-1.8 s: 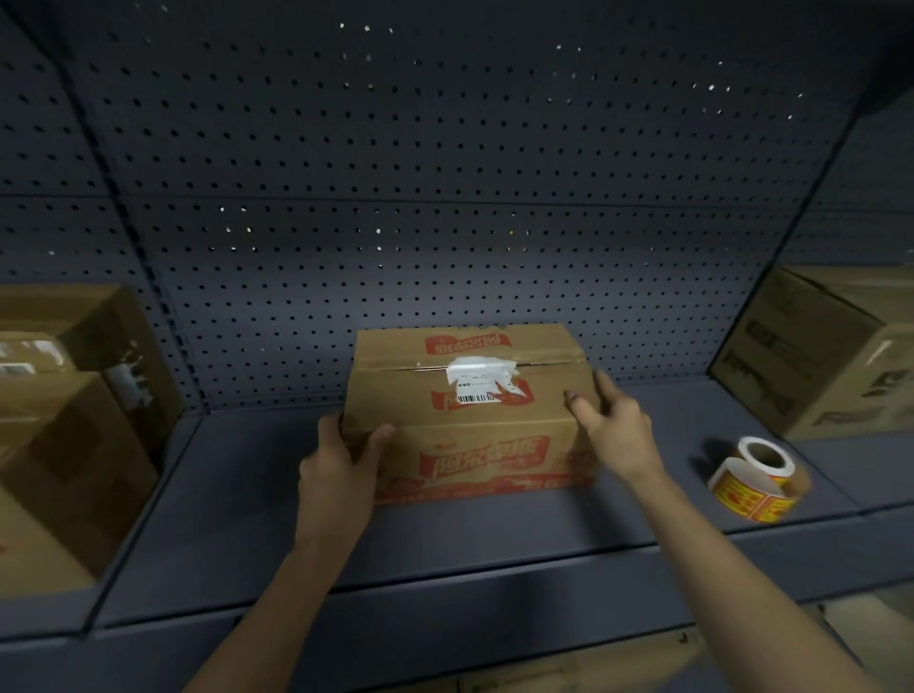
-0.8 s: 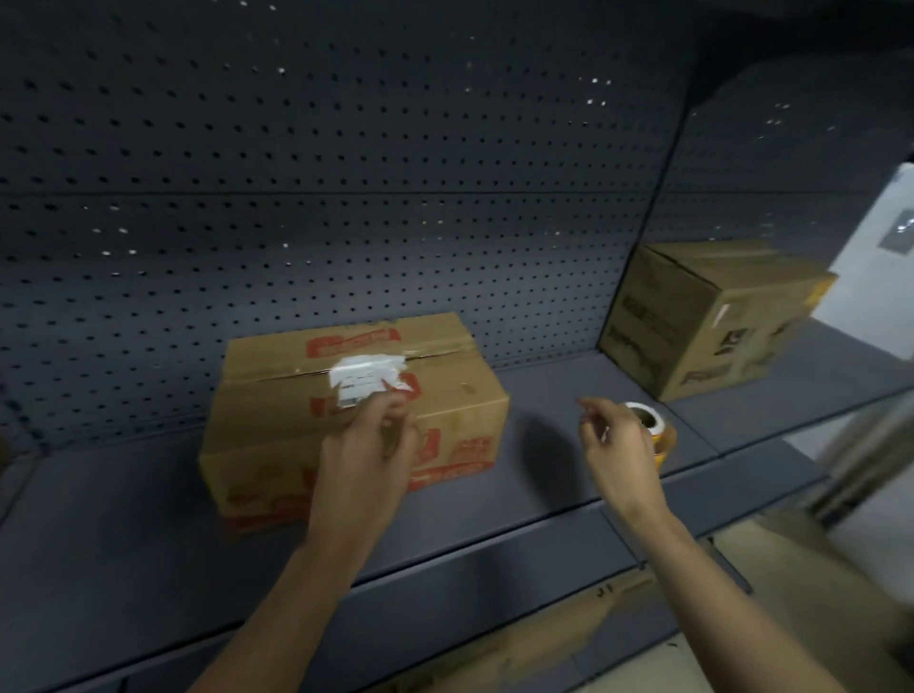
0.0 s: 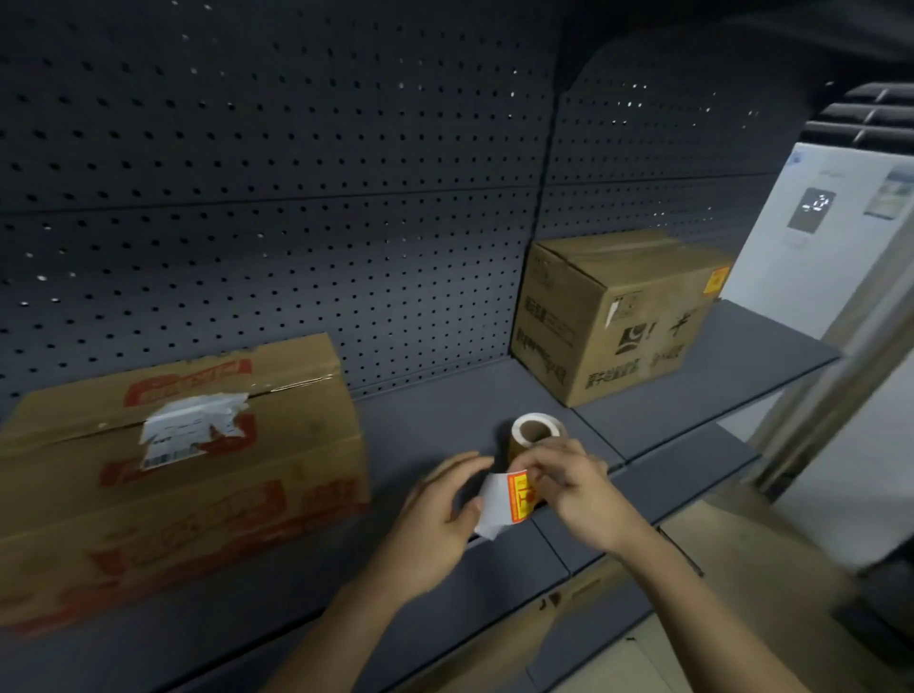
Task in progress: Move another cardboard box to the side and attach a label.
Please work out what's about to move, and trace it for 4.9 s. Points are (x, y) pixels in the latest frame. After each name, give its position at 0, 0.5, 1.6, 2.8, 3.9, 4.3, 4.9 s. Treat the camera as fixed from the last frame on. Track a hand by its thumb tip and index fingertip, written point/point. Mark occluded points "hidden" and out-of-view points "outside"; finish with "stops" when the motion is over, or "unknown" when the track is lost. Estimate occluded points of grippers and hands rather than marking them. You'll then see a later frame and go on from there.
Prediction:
roll of yellow fragile labels: (536, 442) (536, 441) (527, 448) (511, 454) stops
yellow and red fragile sticker: (520, 496) (537, 498) (556, 461) (351, 476) (329, 469) stops
left hand: (478, 497)/(497, 459) (514, 506)/(520, 503) (475, 509)/(488, 495) (323, 477)/(330, 473) (314, 479)/(291, 441) (308, 469)/(289, 440) (320, 469)/(287, 445)
right hand: (531, 469)/(511, 476) (543, 477)/(540, 474) (579, 454)/(569, 457) (382, 469)/(383, 454) (356, 464)/(354, 471) (356, 460)/(354, 459) (347, 452)/(343, 420)

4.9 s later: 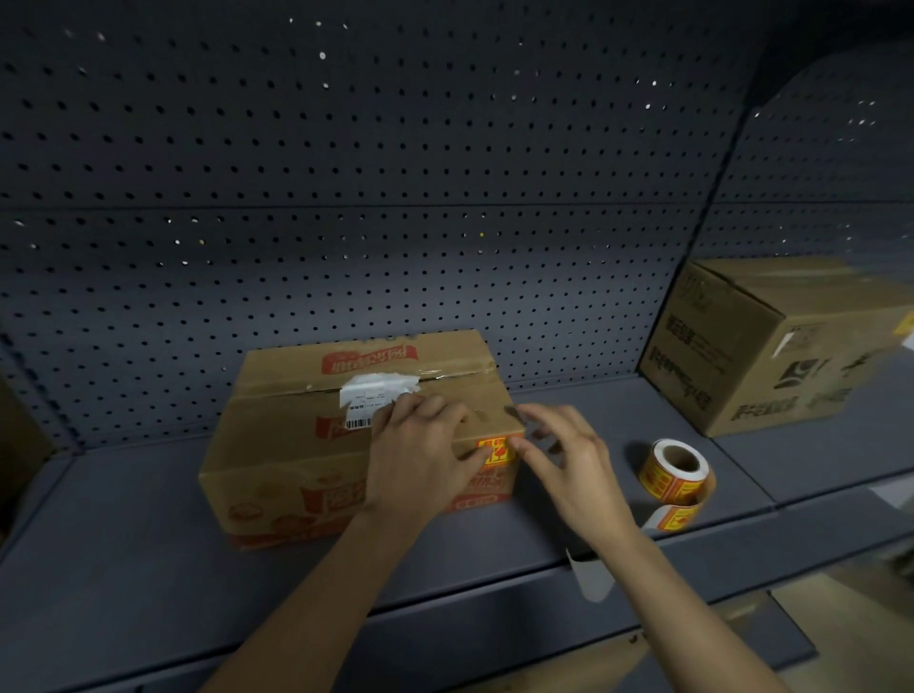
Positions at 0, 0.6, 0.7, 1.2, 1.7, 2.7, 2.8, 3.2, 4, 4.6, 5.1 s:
cardboard box with red logos and torn white label: (361, 434) (361, 434) (361, 434) (371, 431) (381, 434) (362, 498) (365, 498) (397, 508) (369, 506) (364, 499) (389, 458)
yellow and red fragile sticker: (496, 451) (495, 451) (496, 451) (495, 454) (495, 454) (369, 627) (369, 627) hidden hidden hidden hidden
left hand: (488, 454)/(460, 427) (479, 480)/(459, 430) (478, 481)/(460, 431) (365, 424)/(351, 409) (347, 483)/(314, 464) (271, 488)/(205, 439) (290, 501)/(218, 447) (314, 511)/(284, 443) (326, 482)/(285, 442) (318, 518)/(285, 438) (274, 433)/(284, 400)
right hand: (516, 442)/(513, 412) (507, 455)/(506, 431) (507, 456)/(507, 431) (495, 388)/(489, 370) (432, 386)/(432, 359) (379, 397)/(387, 361) (369, 403)/(377, 369) (402, 436)/(419, 427) (421, 383)/(432, 363) (444, 396)/(455, 385) (451, 440)/(491, 413)

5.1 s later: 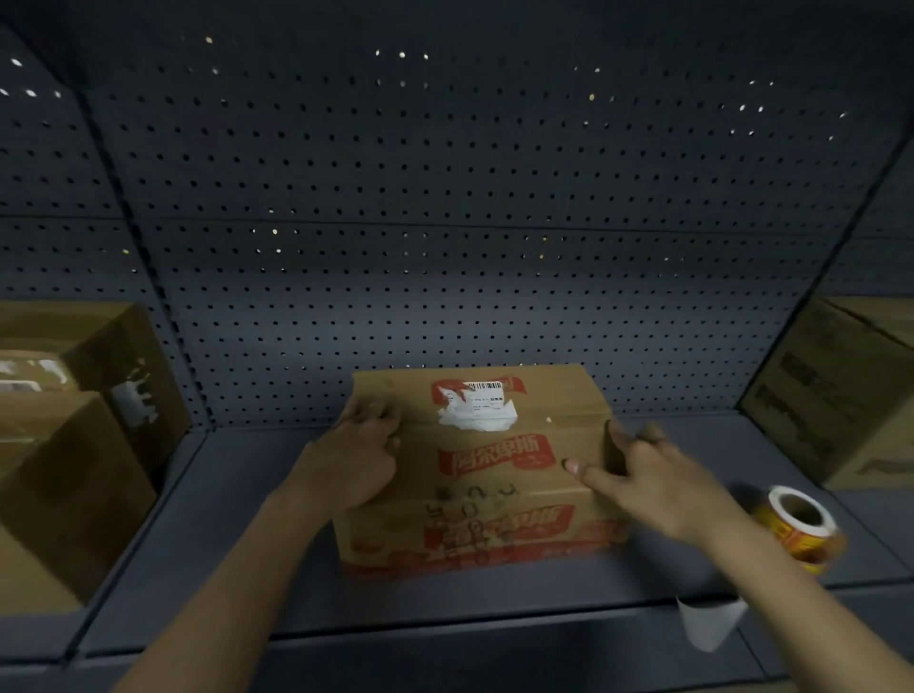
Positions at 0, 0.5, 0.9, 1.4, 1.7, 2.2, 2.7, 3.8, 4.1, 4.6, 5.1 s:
cardboard box with red logos and torn white label: (481, 469) (483, 469) (456, 466) stops
roll of yellow fragile labels: (797, 526) (797, 526) (797, 526) (805, 525) (805, 523) (798, 526) (783, 526) (764, 528) stops
yellow and red fragile sticker: hidden hidden hidden hidden (785, 579) (769, 554) (755, 578) (698, 531) (685, 529) (676, 513) (633, 514)
left hand: (392, 433)/(398, 403) (446, 424)/(455, 401) (628, 460)/(638, 452) (781, 583)/(751, 562) (746, 575)/(733, 575) (745, 587)/(757, 583) (698, 580)/(708, 582) (687, 524)/(693, 531) (661, 519)/(676, 521) (665, 497)/(659, 505) (605, 499)/(580, 456)
right hand: (567, 462)/(598, 438) (592, 452)/(605, 435) (790, 555)/(755, 531) (805, 577)/(769, 541) (791, 569)/(772, 522) (759, 569)/(763, 569) (766, 577)/(777, 591) (701, 565)/(705, 559) (706, 570)/(711, 543) (687, 524)/(686, 531) (650, 521)/(648, 526)

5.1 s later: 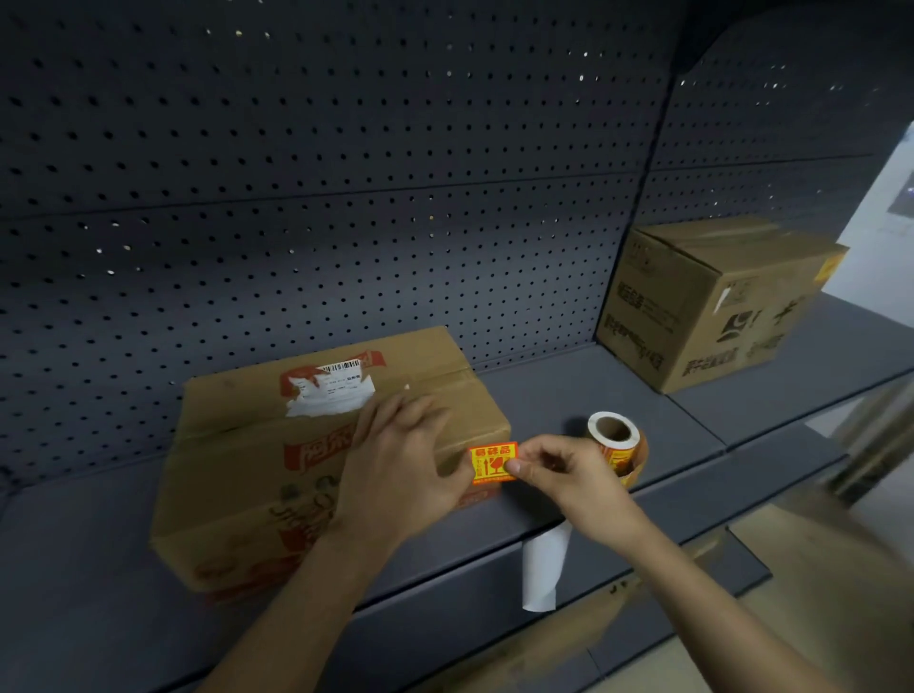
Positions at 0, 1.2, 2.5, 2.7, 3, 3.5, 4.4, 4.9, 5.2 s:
cardboard box with red logos and torn white label: (328, 457) (328, 457) (328, 457) (328, 457) (354, 448) (364, 445) outside outside outside
yellow and red fragile sticker: (493, 462) (486, 452) (480, 448) (478, 449) (458, 456) (462, 463) hidden hidden hidden
left hand: (462, 454)/(440, 418) (470, 458)/(441, 430) (466, 478)/(439, 430) (450, 444)/(421, 397) (263, 443)/(237, 403) (206, 472)/(207, 441) (819, 451)/(820, 415) outside outside
right hand: (509, 463)/(508, 468) (497, 452)/(509, 464) (486, 457)/(484, 410) (485, 446)/(486, 396) (473, 406)/(474, 374) (471, 404)/(471, 385) outside outside outside

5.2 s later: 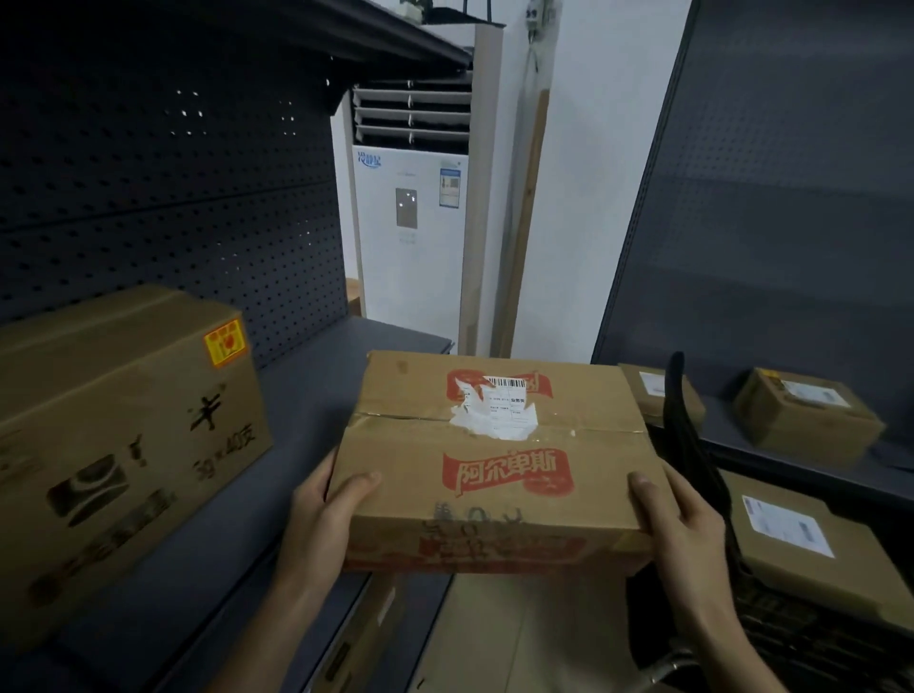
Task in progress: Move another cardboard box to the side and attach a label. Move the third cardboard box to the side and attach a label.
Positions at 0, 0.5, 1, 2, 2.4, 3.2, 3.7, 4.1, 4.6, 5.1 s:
cardboard box with red logos and torn white label: (500, 457) (483, 342) (410, 293) (332, 327) (336, 328) (348, 335) stops
yellow and red fragile sticker: hidden hidden (484, 294) (399, 299) (402, 297) (419, 281) hidden hidden hidden hidden
left hand: (375, 472)/(388, 450) (406, 343)/(413, 332) (364, 319)/(345, 303) (296, 349)/(260, 341) (296, 350)/(273, 339) (304, 348)/(275, 371) outside unknown
right hand: (640, 473)/(635, 450) (582, 345)/(580, 338) (474, 272)/(467, 269) (376, 291)/(369, 292) (375, 287)/(369, 288) (329, 312)/(301, 317) (116, 633)/(52, 652) unknown

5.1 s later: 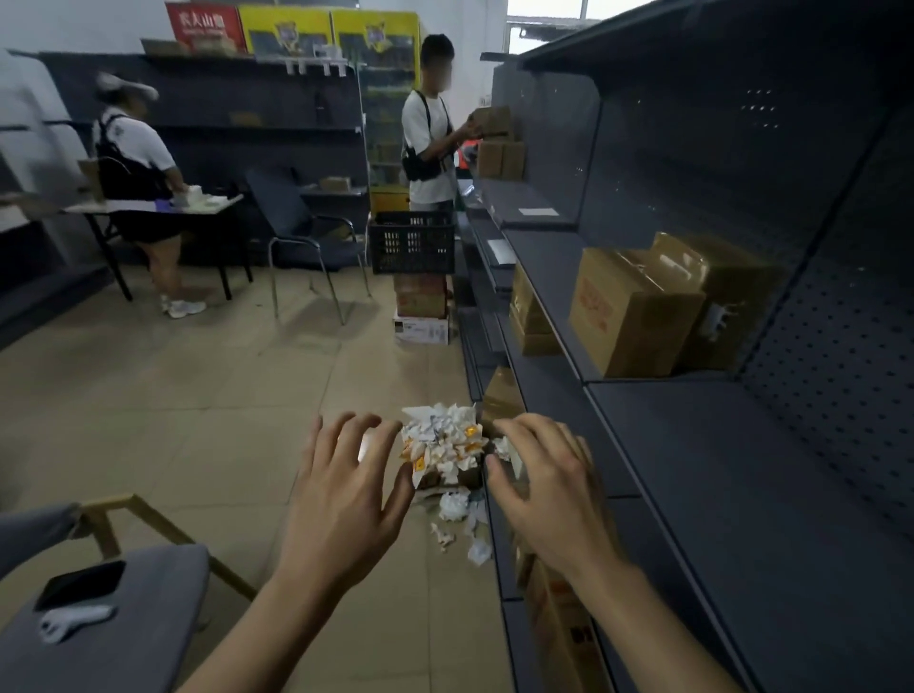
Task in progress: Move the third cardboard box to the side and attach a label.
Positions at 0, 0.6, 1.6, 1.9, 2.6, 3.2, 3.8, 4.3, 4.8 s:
cardboard box printed MAKEUP: (634, 313) (634, 313) (623, 292) (624, 285) (746, 406) outside outside outside outside
left hand: (405, 465)/(389, 434) (414, 321)/(413, 316) (600, 244)/(598, 263) (597, 249)/(598, 259) (682, 369)/(725, 327) (855, 568)/outside outside outside outside
right hand: (493, 455)/(496, 428) (484, 328)/(493, 313) (610, 291)/(674, 272) (618, 289)/(685, 270) (729, 418)/(862, 434) outside outside outside outside

